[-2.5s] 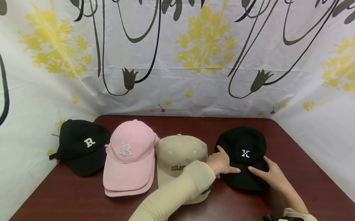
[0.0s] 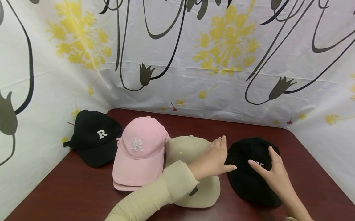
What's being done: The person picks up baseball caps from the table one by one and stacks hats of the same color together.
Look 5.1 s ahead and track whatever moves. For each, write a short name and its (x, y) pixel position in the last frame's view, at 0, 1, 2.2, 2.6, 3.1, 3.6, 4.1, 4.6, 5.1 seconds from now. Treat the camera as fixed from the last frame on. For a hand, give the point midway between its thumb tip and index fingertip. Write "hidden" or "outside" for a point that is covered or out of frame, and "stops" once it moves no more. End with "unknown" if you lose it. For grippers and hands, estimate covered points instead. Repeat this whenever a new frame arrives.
left hand: (234, 151) (193, 144) (156, 136) (144, 138) (133, 138) (123, 141) (112, 142) (101, 142) (93, 145)
right hand: (265, 154) (222, 147) (185, 137) (166, 137) (158, 136) (152, 134) (142, 134) (126, 134) (111, 143)

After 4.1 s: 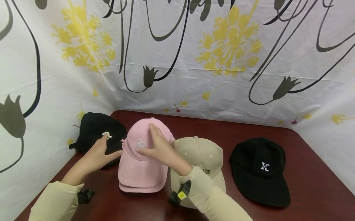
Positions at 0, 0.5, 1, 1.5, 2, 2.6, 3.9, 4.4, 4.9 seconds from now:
black cap with white R: (100, 132) (100, 132) (100, 132) (100, 132) (100, 132) (99, 135) (99, 133) (97, 133) (92, 127)
left hand: (117, 143) (106, 144) (99, 146) (94, 147) (92, 147) (92, 147) (92, 146) (89, 146) (85, 138)
right hand: (147, 135) (131, 136) (117, 145) (111, 148) (108, 150) (108, 150) (108, 147) (107, 147) (109, 141)

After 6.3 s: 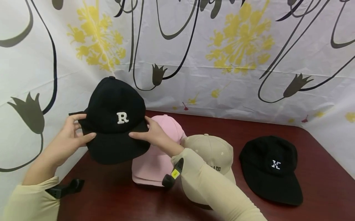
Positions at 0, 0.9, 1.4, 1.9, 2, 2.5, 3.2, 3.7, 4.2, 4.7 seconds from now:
black cap with white R: (116, 120) (191, 112) (205, 115) (215, 118) (216, 119) (226, 120) (243, 123) (258, 128) (268, 132) (274, 139)
left hand: (94, 122) (175, 112) (191, 115) (201, 117) (203, 118) (212, 119) (228, 122) (242, 125) (252, 129) (257, 135)
right hand: (139, 124) (207, 118) (222, 122) (232, 125) (234, 126) (242, 128) (263, 133) (278, 137) (289, 142) (292, 149)

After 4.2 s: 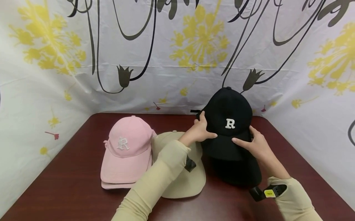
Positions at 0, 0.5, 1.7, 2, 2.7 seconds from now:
black cap with white R: (226, 123) (232, 129) (236, 142) (236, 144) (234, 147)
left hand: (213, 122) (218, 127) (223, 139) (223, 141) (220, 145)
right hand: (243, 130) (247, 136) (250, 149) (251, 152) (252, 154)

